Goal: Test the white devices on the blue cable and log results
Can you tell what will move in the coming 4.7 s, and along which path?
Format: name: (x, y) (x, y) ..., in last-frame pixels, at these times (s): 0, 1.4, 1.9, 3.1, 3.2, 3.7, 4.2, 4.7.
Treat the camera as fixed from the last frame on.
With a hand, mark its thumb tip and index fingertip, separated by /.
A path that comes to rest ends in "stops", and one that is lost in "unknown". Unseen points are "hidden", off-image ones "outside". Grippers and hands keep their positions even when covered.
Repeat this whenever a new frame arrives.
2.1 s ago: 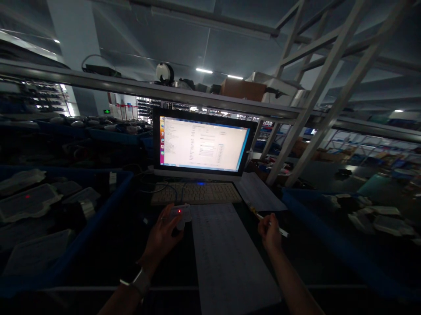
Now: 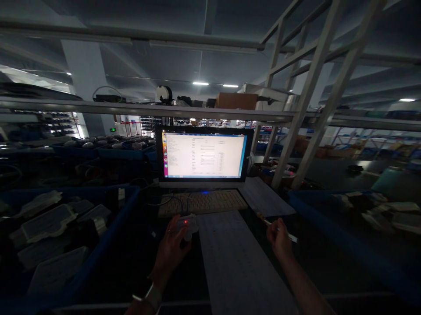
blue cable: (176, 201) (176, 201) (160, 205) (181, 190) stops
white pen: (282, 230) (282, 230) (282, 231) (291, 227) (300, 219) (311, 235) stops
left hand: (184, 238)/(187, 226) (185, 239)/(188, 225) (158, 230)/(150, 236) (179, 223)/(178, 218) stops
right hand: (279, 218)/(275, 229) (279, 218)/(275, 230) (280, 218)/(274, 230) (279, 215)/(281, 219) (284, 214)/(288, 213) (296, 232)/(298, 226) stops

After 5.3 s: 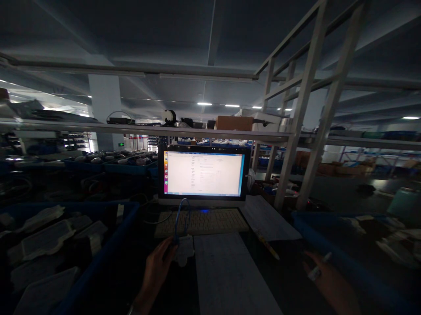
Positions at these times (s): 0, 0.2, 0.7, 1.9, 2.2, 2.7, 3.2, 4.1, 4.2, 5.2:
blue cable: (180, 209) (180, 209) (180, 209) (138, 220) stops
left hand: (176, 247)/(175, 240) (175, 247)/(175, 240) (176, 247)/(175, 240) (153, 241)/(147, 241) stops

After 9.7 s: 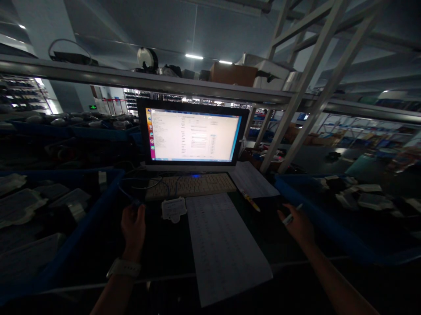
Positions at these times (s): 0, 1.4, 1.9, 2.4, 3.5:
white pen: (292, 214) (279, 270) (274, 256) (270, 243) (240, 215)
paper log sheet: (224, 243) (225, 244) (225, 228) (225, 213) (215, 213)
right hand: (279, 211)/(281, 206) (259, 261)/(261, 261) unknown

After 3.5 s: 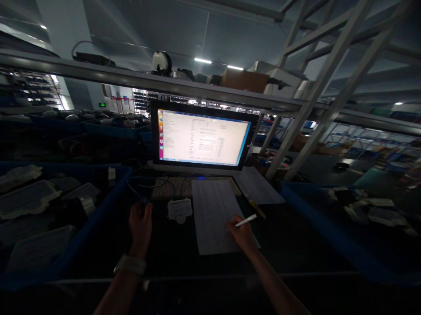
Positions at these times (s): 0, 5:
blue cable: (133, 187) (160, 188)
white pen: (246, 220) (264, 191)
left hand: (150, 204)/(145, 203) (164, 248)/(164, 228)
right hand: (227, 221)/(235, 229) (232, 204)/(239, 185)

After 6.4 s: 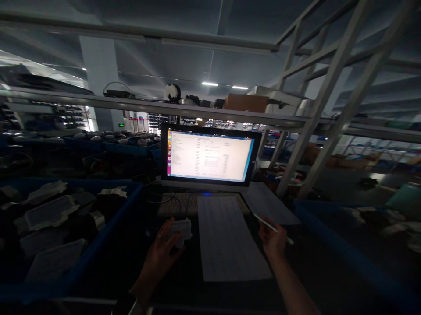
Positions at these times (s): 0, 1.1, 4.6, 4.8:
white pen: (274, 229) (274, 234) hidden (265, 223)
right hand: (276, 221)/(262, 219) (274, 224)/(268, 228) unknown

